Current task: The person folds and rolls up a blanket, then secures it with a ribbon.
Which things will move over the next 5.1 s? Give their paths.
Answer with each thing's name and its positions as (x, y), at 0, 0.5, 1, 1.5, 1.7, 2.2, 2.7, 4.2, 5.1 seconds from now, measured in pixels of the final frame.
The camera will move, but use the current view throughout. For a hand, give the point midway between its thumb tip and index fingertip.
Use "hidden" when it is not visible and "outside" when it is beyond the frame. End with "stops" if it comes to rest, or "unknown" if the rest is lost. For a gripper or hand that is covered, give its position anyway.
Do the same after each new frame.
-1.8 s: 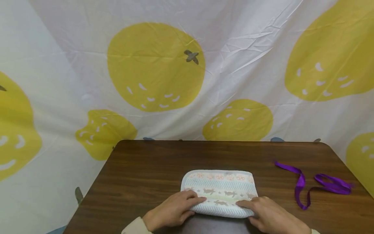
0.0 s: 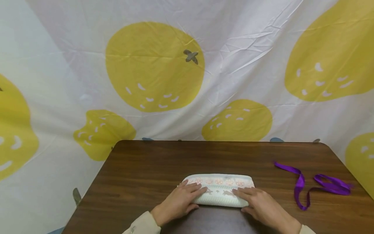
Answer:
small white patterned blanket: (219, 191) (219, 192) (221, 201) (222, 198) (222, 198) (220, 195) (219, 195) (218, 179) (217, 160)
left hand: (204, 193) (205, 192) (205, 196) (204, 186) (205, 184) (209, 186) (213, 189) (208, 172) (206, 156)
right hand: (236, 195) (238, 195) (238, 197) (238, 189) (238, 187) (226, 193) (226, 193) (232, 175) (230, 156)

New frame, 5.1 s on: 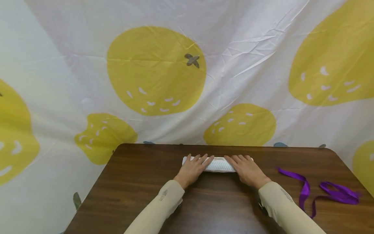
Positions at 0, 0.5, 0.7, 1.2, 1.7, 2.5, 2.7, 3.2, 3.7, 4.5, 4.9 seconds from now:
purple satin ribbon: (313, 209) (313, 209) (313, 209) (313, 209) (313, 209) (313, 209) (310, 213) (309, 216) (309, 220) (291, 224) (277, 228)
left hand: (208, 160) (213, 164) (212, 163) (212, 163) (212, 163) (212, 162) (212, 161) (211, 161) (213, 160) (233, 181) (231, 196)
right hand: (232, 161) (228, 164) (226, 164) (227, 164) (246, 164) (299, 171) (299, 174) (299, 178) (277, 179) (244, 190) (232, 197)

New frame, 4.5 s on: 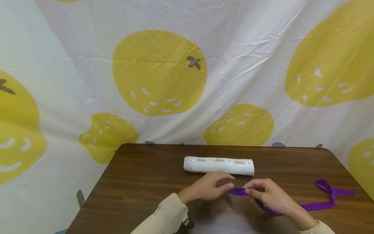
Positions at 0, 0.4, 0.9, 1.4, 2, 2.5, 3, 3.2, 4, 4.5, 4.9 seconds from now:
purple satin ribbon: (288, 211) (275, 214) (274, 213) (258, 202) (245, 191) (235, 189) (229, 190) (228, 192) (227, 197) stops
left hand: (233, 178) (231, 193) (221, 194) (197, 189) (175, 184) (164, 181) (155, 180) stops
right hand: (243, 187) (232, 193) (231, 195) (240, 195) (260, 188) (277, 185) (294, 185) (297, 188) (297, 193) stops

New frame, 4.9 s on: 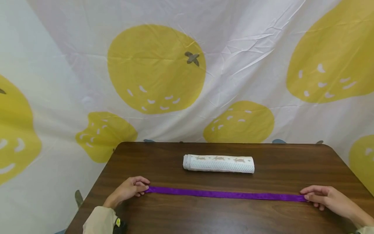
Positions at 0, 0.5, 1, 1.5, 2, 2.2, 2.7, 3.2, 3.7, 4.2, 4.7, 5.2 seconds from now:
left hand: (154, 181) (152, 179) (154, 172) (168, 164) (189, 159) (197, 157) (207, 158) (209, 160) (208, 159) (206, 158) (203, 155) (201, 156)
right hand: (298, 190) (300, 189) (297, 183) (277, 174) (251, 166) (243, 163) (236, 163) (234, 161) (236, 159) (235, 159) (234, 163) (233, 170)

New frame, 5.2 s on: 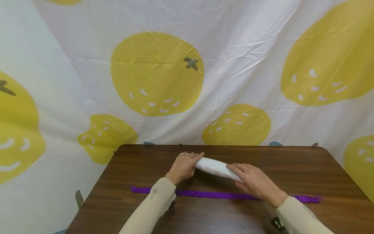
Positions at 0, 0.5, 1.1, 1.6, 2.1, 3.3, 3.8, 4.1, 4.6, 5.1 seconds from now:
small white patterned blanket: (214, 168) (213, 170) (216, 177) (221, 181) (224, 187) (223, 196) stops
left hand: (200, 157) (199, 157) (205, 158) (216, 161) (221, 165) (224, 172) (223, 172) (219, 172) (197, 170) (167, 178)
right hand: (231, 170) (230, 175) (225, 186) (222, 198) (222, 205) (213, 222) (214, 224) (215, 222) (236, 200) (273, 189)

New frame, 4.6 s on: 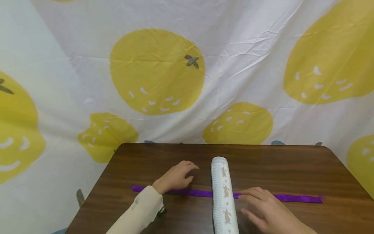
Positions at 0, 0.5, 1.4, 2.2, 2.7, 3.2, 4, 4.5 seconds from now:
left hand: (198, 169) (168, 177) (154, 185) stops
right hand: (237, 200) (275, 189) (287, 191) (287, 195) (288, 192) (294, 185) (264, 168) (240, 170)

